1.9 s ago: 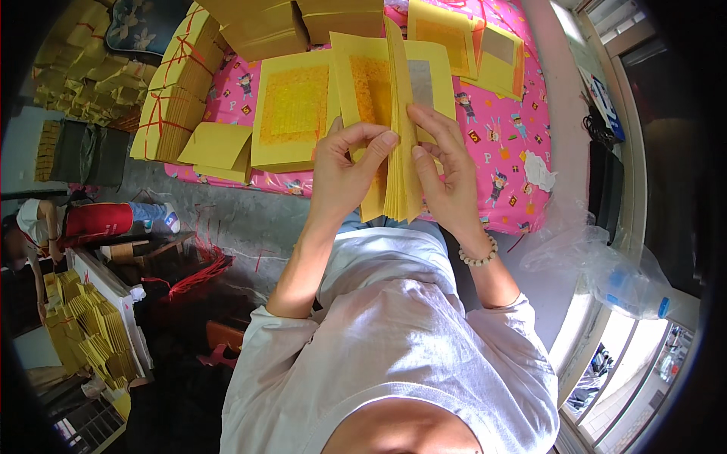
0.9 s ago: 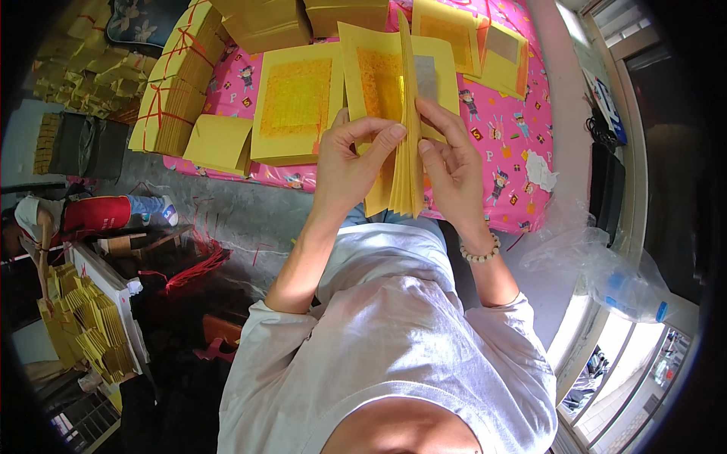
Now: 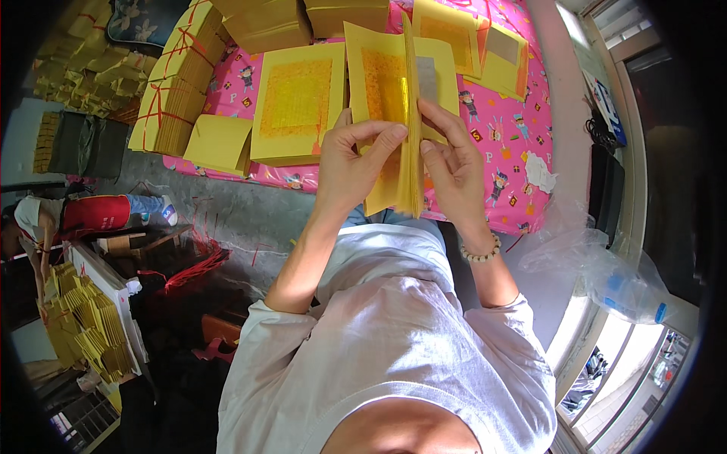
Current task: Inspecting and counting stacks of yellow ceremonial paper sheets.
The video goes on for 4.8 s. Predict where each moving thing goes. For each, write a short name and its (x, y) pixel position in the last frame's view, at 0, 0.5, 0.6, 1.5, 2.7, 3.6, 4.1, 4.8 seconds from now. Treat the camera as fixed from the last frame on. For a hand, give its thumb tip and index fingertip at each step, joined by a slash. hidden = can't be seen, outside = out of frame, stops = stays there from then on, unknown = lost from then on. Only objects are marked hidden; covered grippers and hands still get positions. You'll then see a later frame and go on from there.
bunch of yellow gold-foil paper sheets: (387, 113) (381, 113) (382, 115) (379, 128) (377, 130) (379, 129) (378, 127) (307, 118)
single yellow gold-foil paper sheet: (445, 39) (445, 39) (445, 39) (445, 39) (444, 36) (451, 35) (430, 86) (421, 117)
left hand: (404, 134)/(400, 127) (362, 134)/(368, 101) (350, 137)/(350, 101) (345, 148)/(347, 120) (345, 149)/(347, 123) (346, 142)/(350, 118) (341, 132)/(332, 101) (258, 133)/(250, 95)
right hand: (427, 144)/(424, 106) (429, 134)/(420, 97) (445, 103)/(434, 74) (477, 83)/(473, 66) (478, 81)/(477, 75) (496, 33)/(491, 30) (479, 125)/(483, 120) (465, 139)/(461, 122)

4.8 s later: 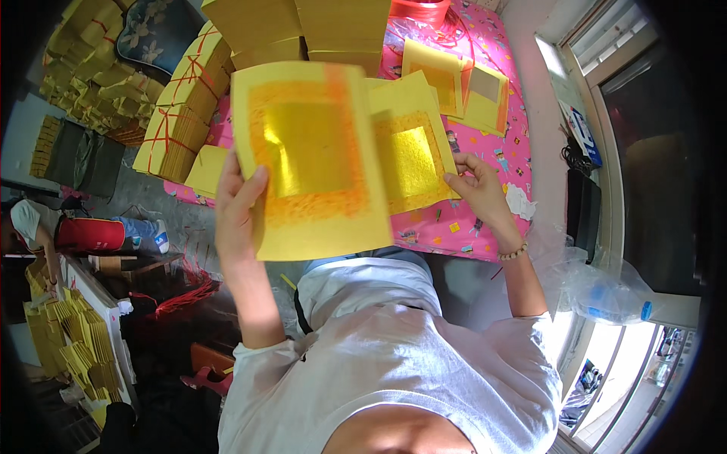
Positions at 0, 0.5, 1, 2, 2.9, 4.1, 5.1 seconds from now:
bunch of yellow gold-foil paper sheets: (310, 157) (384, 149) (391, 148) (381, 113) (383, 109) (393, 130) (404, 110)
single yellow gold-foil paper sheet: (409, 157) (438, 153) hidden hidden hidden hidden hidden
left hand: (268, 167)/(260, 131) (354, 152)/(339, 132) (361, 152)/(338, 127) (364, 156)/(371, 121) (340, 128)/(323, 109) (349, 130)/(334, 102) (392, 100)/(377, 78)
right hand: (448, 176)/(445, 160) (449, 164)/(438, 162) (447, 162)/(435, 169) (420, 106)/(405, 105) (471, 90)/(448, 83) (481, 95)/(461, 90) (421, 121)/(427, 88)

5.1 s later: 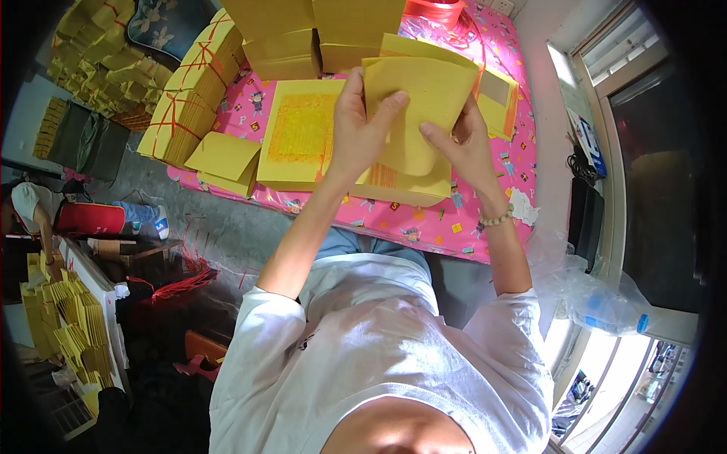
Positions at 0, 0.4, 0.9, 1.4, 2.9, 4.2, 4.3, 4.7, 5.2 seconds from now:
bunch of yellow gold-foil paper sheets: (416, 108) (414, 116) (417, 113) (416, 116) (427, 125) (398, 149) (394, 149) (372, 146) (348, 134)
left hand: (404, 97)/(391, 74) (401, 113)/(377, 83) (401, 85)/(403, 78) (402, 88)/(405, 87) (401, 112)/(402, 94) (376, 129)/(381, 114) (370, 128)/(376, 114) (351, 121)/(356, 104) (319, 114)/(327, 102)
right hand: (432, 119)/(439, 87) (420, 137)/(432, 104) (433, 107)/(425, 99) (435, 107)/(424, 105) (437, 137)/(439, 112) (431, 128)/(421, 129) (421, 132)/(412, 133) (399, 142)/(397, 152) (372, 145)/(372, 152)

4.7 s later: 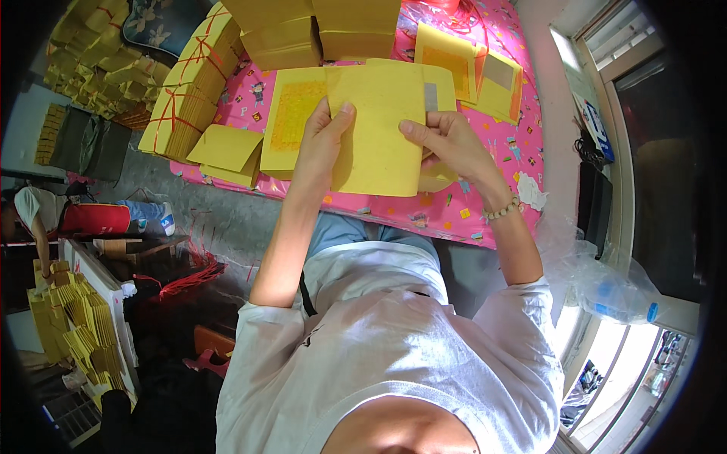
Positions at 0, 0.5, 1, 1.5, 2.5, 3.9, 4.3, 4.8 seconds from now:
bunch of yellow gold-foil paper sheets: (376, 129) (347, 119) (297, 114) (283, 141) (232, 149) stops
left hand: (354, 105)/(358, 88) (320, 100)/(328, 87) (274, 110)/(275, 95) (259, 135)/(264, 122) (217, 156)/(218, 152) (264, 177)/(228, 167) stops
right hand: (404, 125)/(401, 135) (376, 129)/(376, 137) (355, 142)/(359, 147) (316, 118)/(325, 126) (244, 132)/(256, 125) (249, 137)/(257, 128) (251, 137)/(254, 126) (250, 136)/(251, 125)

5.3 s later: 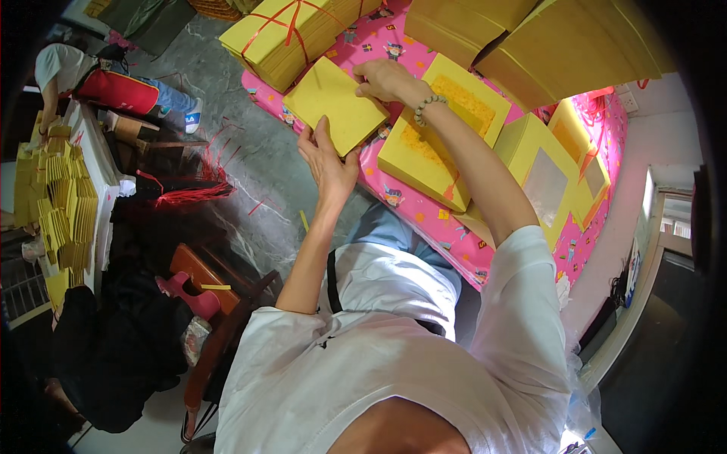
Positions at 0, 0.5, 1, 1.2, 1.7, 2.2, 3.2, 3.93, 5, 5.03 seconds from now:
second bunch of yellow gold-foil paper sheets: (453, 119) (453, 119) (453, 119) (453, 119) (453, 119) (452, 130) (453, 128) (451, 130) (467, 103) (471, 98)
left hand: (355, 149)/(323, 118) (355, 149)/(324, 119) (358, 157)/(320, 118) (387, 171)/(382, 135) (417, 176)/(418, 165) (414, 172)/(417, 164) (428, 154)/(417, 150) (426, 181)/(421, 154) (429, 135)/(432, 122) (428, 130)/(430, 117)
right hand: (360, 95)/(364, 86) (359, 95)/(365, 83) (447, 132)/(453, 123) (458, 193)/(467, 181) (456, 196)/(464, 189) (462, 184)/(466, 181) (465, 193)/(470, 180) (457, 186)/(459, 177) (501, 153)/(504, 141) (507, 151)/(511, 140)

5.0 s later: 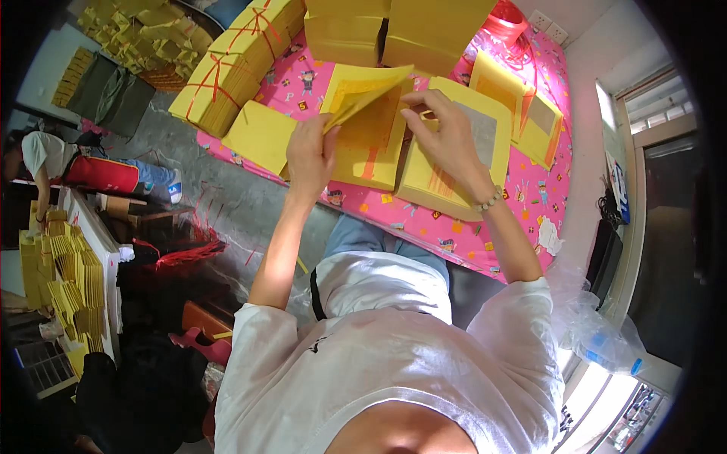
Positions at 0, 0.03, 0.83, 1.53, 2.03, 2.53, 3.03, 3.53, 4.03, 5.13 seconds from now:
second bunch of yellow gold-foil paper sheets: (363, 93) (363, 88) (449, 136) (481, 145) (480, 131) (479, 124) (478, 129) (474, 140) (482, 149) (462, 144)
left hand: (341, 133)/(338, 121) (336, 128)/(333, 117) (409, 133)/(408, 107) (466, 148)/(461, 115) (460, 137)/(458, 104) (463, 127)/(455, 97) (474, 111)/(469, 99) (467, 128)/(462, 110) (470, 142)/(466, 116) (452, 118)/(453, 109)
right hand: (402, 119)/(403, 109) (407, 116)/(409, 106) (529, 125)/(508, 111) (465, 127)/(458, 103) (480, 149)/(494, 116) (478, 136)/(485, 112) (493, 116)/(486, 106) (484, 137)/(493, 114) (485, 154)/(500, 127) (483, 120)/(473, 115)

